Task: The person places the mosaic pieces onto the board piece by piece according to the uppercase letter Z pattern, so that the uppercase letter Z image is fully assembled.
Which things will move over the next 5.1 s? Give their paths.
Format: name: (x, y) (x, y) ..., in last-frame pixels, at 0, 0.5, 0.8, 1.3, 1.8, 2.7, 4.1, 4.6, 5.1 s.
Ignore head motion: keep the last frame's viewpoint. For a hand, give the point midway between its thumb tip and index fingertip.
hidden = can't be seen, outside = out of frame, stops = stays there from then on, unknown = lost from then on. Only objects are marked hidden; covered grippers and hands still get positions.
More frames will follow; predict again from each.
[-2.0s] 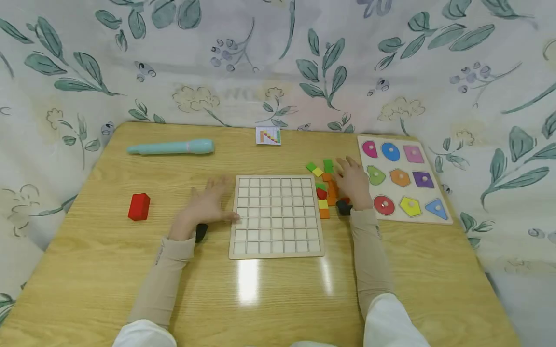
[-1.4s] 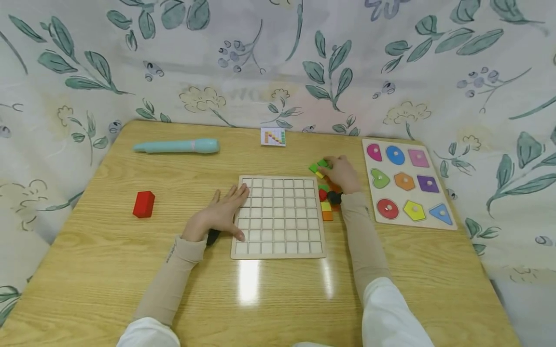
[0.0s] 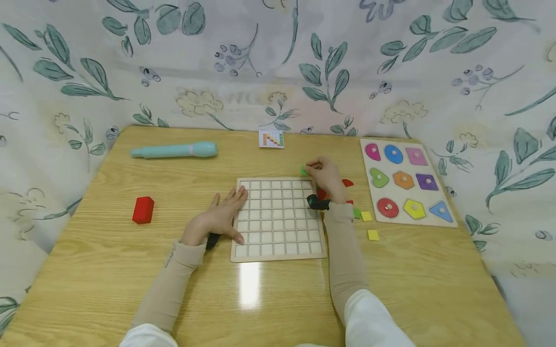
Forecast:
green square tile: (306, 171) (260, 180) (254, 183) stops
green square tile: (309, 169) (309, 169) (309, 169) (309, 169) (308, 171) (274, 176) (266, 185) stops
right hand: (300, 167) (255, 177) (247, 183) (266, 169) (302, 167) (268, 171) (296, 163) (314, 168) (311, 170)

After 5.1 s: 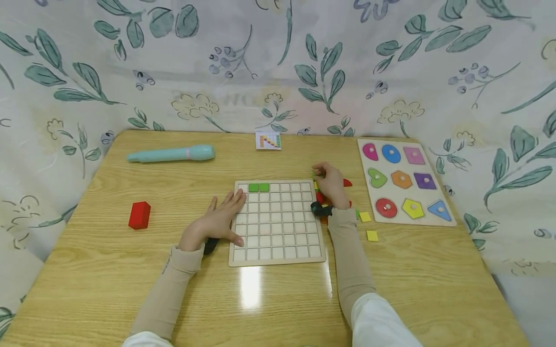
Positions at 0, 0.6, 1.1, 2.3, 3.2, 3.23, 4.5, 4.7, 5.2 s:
green square tile: (319, 173) (315, 176) (281, 182) (275, 187) stops
green square tile: (353, 214) (353, 214) (353, 214) hidden hidden hidden hidden (355, 212) (337, 190)
right hand: (309, 171) (307, 173) (278, 176) (294, 178) (302, 182) (303, 182) (341, 203) (347, 209) (327, 188)

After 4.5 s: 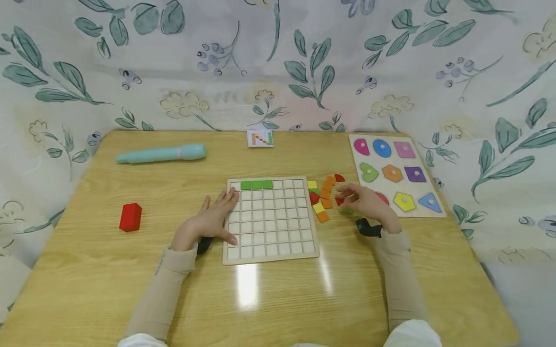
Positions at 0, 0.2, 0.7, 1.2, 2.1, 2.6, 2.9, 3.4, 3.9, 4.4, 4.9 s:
green square tile: hidden (347, 208) (329, 186) (280, 182) stops
green square tile: (314, 191) (314, 191) (314, 191) hidden hidden (316, 192) (316, 194) (316, 186) (289, 180) stops
right hand: (333, 199) (340, 205) (319, 184) (273, 179) (300, 185) (306, 188) (305, 191) (307, 183) (284, 173) (281, 178) (309, 164)

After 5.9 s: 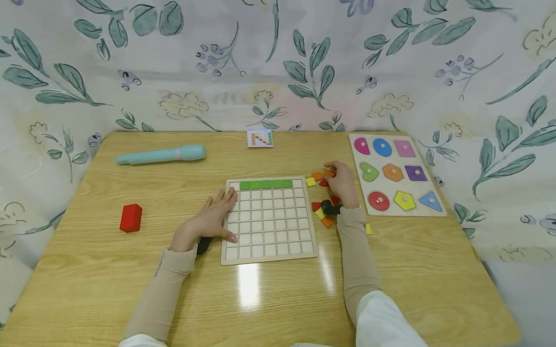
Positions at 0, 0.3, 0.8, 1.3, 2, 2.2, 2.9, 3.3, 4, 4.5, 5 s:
orange square tile: (328, 173) (328, 173) (277, 194) (245, 233) (245, 239) stops
orange square tile: (317, 175) (317, 175) (317, 175) (317, 175) (317, 175) (316, 176) (323, 178) (286, 207) (258, 238) stops
right hand: (320, 171) (318, 171) (270, 189) (235, 233) (260, 205) (304, 175) (314, 176) (280, 202) (253, 230) (335, 183) (334, 187)

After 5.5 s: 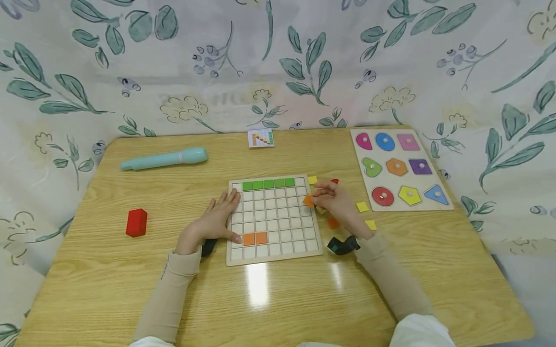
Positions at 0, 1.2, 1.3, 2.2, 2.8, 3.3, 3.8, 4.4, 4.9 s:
orange square tile: (308, 200) (272, 237) stops
orange square tile: (333, 223) (333, 223) (333, 223) (327, 225) (325, 224) (297, 221) (286, 234) stops
right hand: (307, 193) (265, 229) (267, 228) (329, 217) (319, 219) (293, 211) (277, 230) (325, 196) (325, 197)

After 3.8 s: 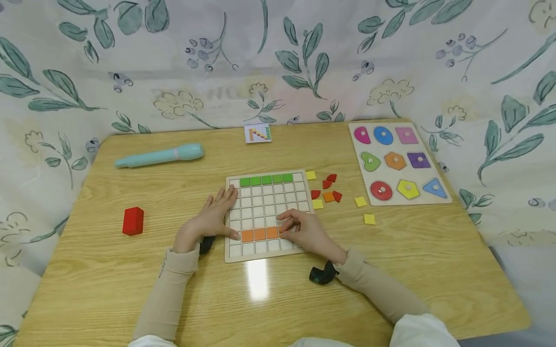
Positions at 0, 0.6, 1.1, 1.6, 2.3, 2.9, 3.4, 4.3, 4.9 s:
orange square tile: (328, 197) (328, 195) (334, 197) (300, 185) (295, 229) stops
yellow square tile: (311, 174) (311, 174) (311, 174) (311, 174) (311, 174) (311, 174) (311, 174) (278, 188) (278, 188)
right hand: (275, 227) (322, 192) (323, 193) (297, 180) (285, 222) (307, 156) (304, 170) (271, 175) (249, 189)

